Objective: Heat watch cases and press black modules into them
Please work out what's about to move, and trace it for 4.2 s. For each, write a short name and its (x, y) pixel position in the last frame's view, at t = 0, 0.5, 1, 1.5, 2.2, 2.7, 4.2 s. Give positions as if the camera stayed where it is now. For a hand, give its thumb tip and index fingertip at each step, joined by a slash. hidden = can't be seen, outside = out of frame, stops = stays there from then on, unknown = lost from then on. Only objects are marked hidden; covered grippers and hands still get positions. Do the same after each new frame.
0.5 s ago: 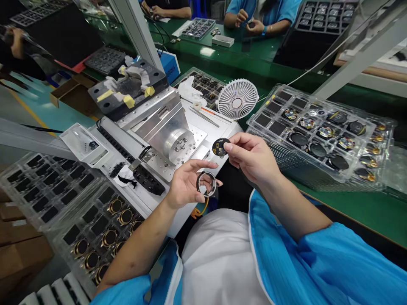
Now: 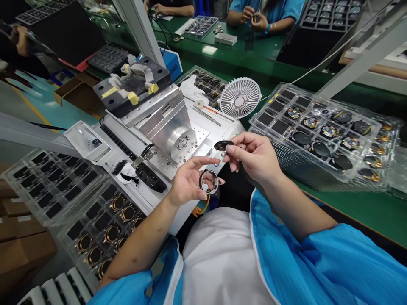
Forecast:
silver ring-shaped watch case: (209, 181) (209, 181) (216, 185) (212, 179) (209, 180) (212, 185) (205, 173)
round black module with ribbon cable: (224, 146) (219, 153) (222, 158) (217, 154) (214, 152) (219, 156) (230, 164)
left hand: (205, 200)/(210, 163) (207, 200)/(210, 159) (220, 207)/(219, 163) (212, 195)/(213, 157) (211, 202)/(210, 154) (211, 209)/(215, 160) (208, 194)/(202, 162)
right hand: (225, 147)/(228, 148) (225, 158)/(222, 158) (223, 159)/(215, 153) (223, 154)/(227, 156) (210, 122)/(219, 128) (219, 148)/(214, 158) (229, 163)/(233, 164)

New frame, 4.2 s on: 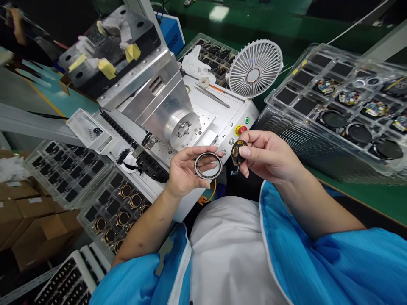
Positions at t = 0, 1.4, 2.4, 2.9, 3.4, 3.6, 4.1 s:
silver ring-shaped watch case: (208, 165) (209, 166) (211, 164) (213, 164) (216, 165) stops
round black module with ribbon cable: (239, 153) (239, 153) (226, 161) (225, 161) (221, 165) stops
left hand: (212, 189)/(204, 152) (213, 192)/(207, 152) (217, 190)/(207, 152) (220, 187)/(210, 154) (222, 188)/(214, 155) stops
right hand: (238, 153)/(242, 154) (237, 148)/(243, 151) (222, 161)/(230, 164) (219, 167)/(231, 163) (212, 177)/(230, 158) (211, 175)/(228, 155) (214, 172)/(227, 154)

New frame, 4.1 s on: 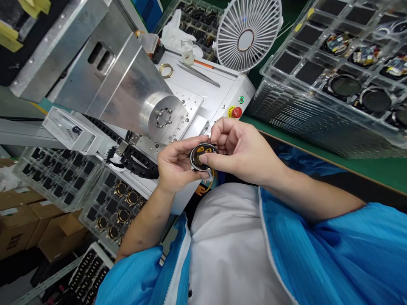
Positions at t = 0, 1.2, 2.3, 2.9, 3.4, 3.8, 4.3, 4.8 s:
right hand: (201, 165)/(214, 143) (198, 163)/(213, 141) (194, 166)/(215, 141) (193, 169)/(215, 141) (193, 173)/(216, 143) (194, 172)/(217, 143) (193, 168)/(216, 140) (194, 167)/(212, 140)

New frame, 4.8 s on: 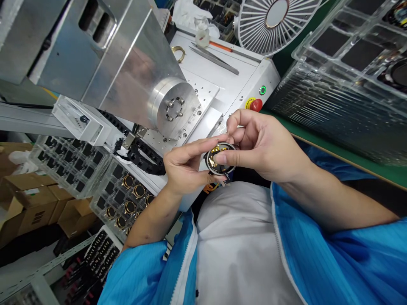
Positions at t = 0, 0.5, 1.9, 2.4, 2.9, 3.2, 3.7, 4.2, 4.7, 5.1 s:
left hand: (229, 191)/(216, 144) (226, 196)/(216, 145) (231, 198)/(217, 144) (227, 210)/(220, 148) (230, 205)/(222, 147) (232, 193)/(225, 147) (225, 192)/(215, 147) (225, 189)/(217, 145) (223, 189)/(217, 143) (233, 182)/(216, 134)
right hand: (209, 170)/(230, 137) (209, 177)/(232, 142) (224, 175)/(227, 174) (223, 170)/(229, 165) (221, 170)/(235, 165) (222, 162)/(239, 146) (210, 174)/(235, 159) (209, 171)/(238, 157) (206, 169)/(242, 157) (216, 155)/(226, 151)

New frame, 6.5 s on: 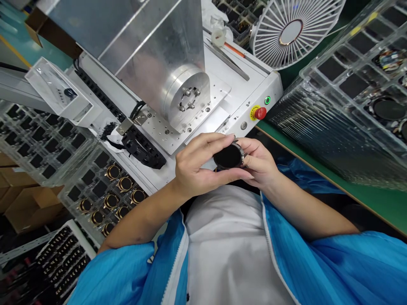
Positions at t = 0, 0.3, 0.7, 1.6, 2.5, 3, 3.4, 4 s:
silver ring-shaped watch case: (228, 156) (233, 151) (234, 154) (232, 156) (231, 153) (229, 151) (234, 161) (229, 147)
round black module with ribbon cable: (228, 156) (231, 152) (234, 154) (232, 156) (231, 153) (229, 151) (235, 161) (229, 147)
left hand: (250, 180)/(238, 139) (243, 175)/(239, 138) (234, 183)/(233, 137) (229, 183)/(228, 135) (230, 178)/(231, 133) (231, 175)/(225, 130) (235, 187)/(238, 145) (236, 169)/(235, 131)
right hand: (236, 160)/(232, 158) (232, 150)/(235, 148) (226, 164)/(236, 158) (218, 166)/(230, 155) (224, 153)/(248, 152) (224, 154)/(237, 150) (231, 164)/(239, 159) (231, 144)/(234, 144)

